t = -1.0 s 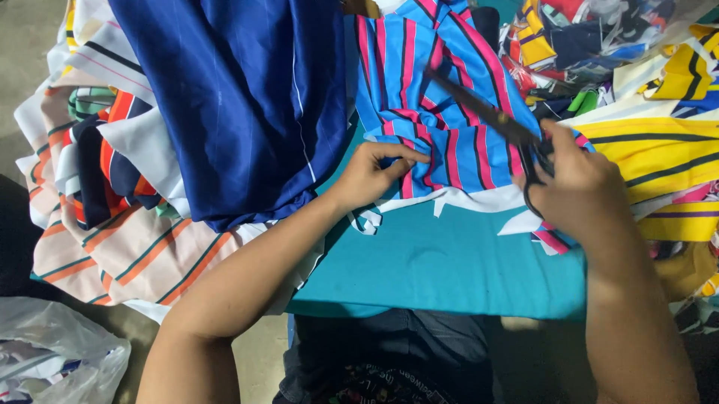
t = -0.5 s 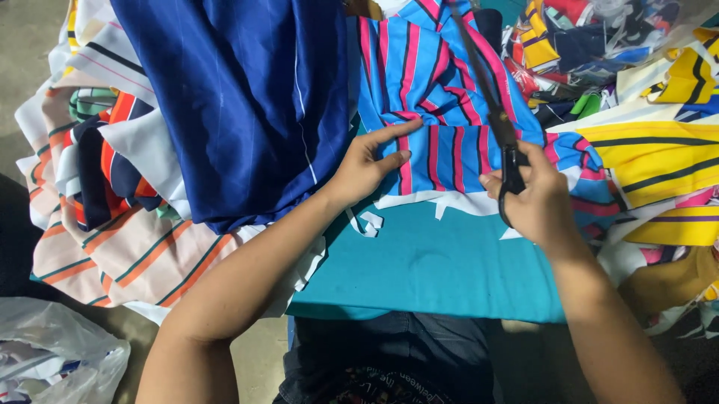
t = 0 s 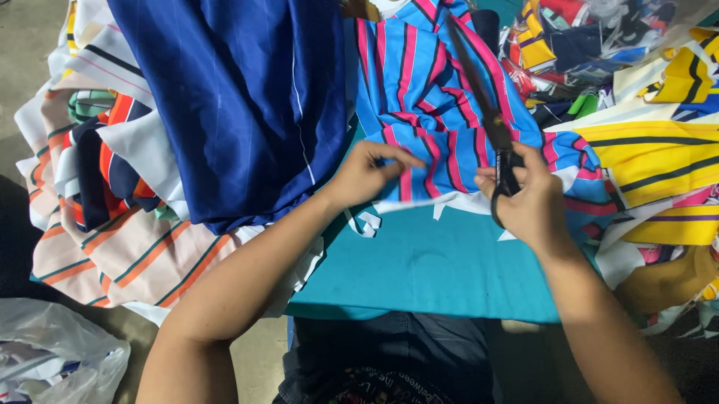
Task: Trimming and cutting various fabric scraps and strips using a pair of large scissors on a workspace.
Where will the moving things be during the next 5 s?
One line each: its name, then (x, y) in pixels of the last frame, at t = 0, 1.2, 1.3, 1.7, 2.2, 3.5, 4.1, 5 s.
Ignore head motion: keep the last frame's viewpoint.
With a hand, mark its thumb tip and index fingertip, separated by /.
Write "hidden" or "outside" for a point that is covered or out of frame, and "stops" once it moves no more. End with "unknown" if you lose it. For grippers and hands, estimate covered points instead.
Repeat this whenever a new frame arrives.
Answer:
large black-handled scissors: (495, 126) (516, 132) (511, 135) (525, 116) (472, 184) (459, 191) (461, 184) (463, 204)
left hand: (409, 166)/(430, 158) (407, 161)/(423, 149) (408, 163)/(424, 147) (405, 163)/(425, 144) (405, 163)/(423, 150) (397, 145)/(412, 106) (399, 150)/(411, 108) (393, 158)/(417, 145)
right hand: (479, 183)/(498, 146) (481, 203)/(520, 152) (489, 206)/(518, 155) (486, 176)/(525, 129) (479, 265)/(462, 212) (477, 250)/(448, 210) (465, 235)/(449, 203) (474, 275)/(452, 228)

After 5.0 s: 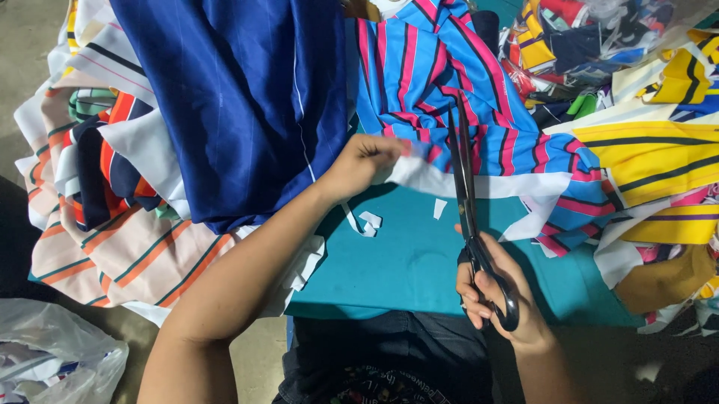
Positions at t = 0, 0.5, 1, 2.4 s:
large black-handled scissors: (466, 204) (453, 239) (446, 251) (431, 235)
left hand: (396, 158)/(420, 146) (404, 148)/(412, 122) (406, 151)/(407, 111) (415, 175)/(418, 116)
right hand: (477, 275)/(455, 228) (474, 318)/(449, 258) (485, 320)/(446, 273) (435, 305)/(424, 258)

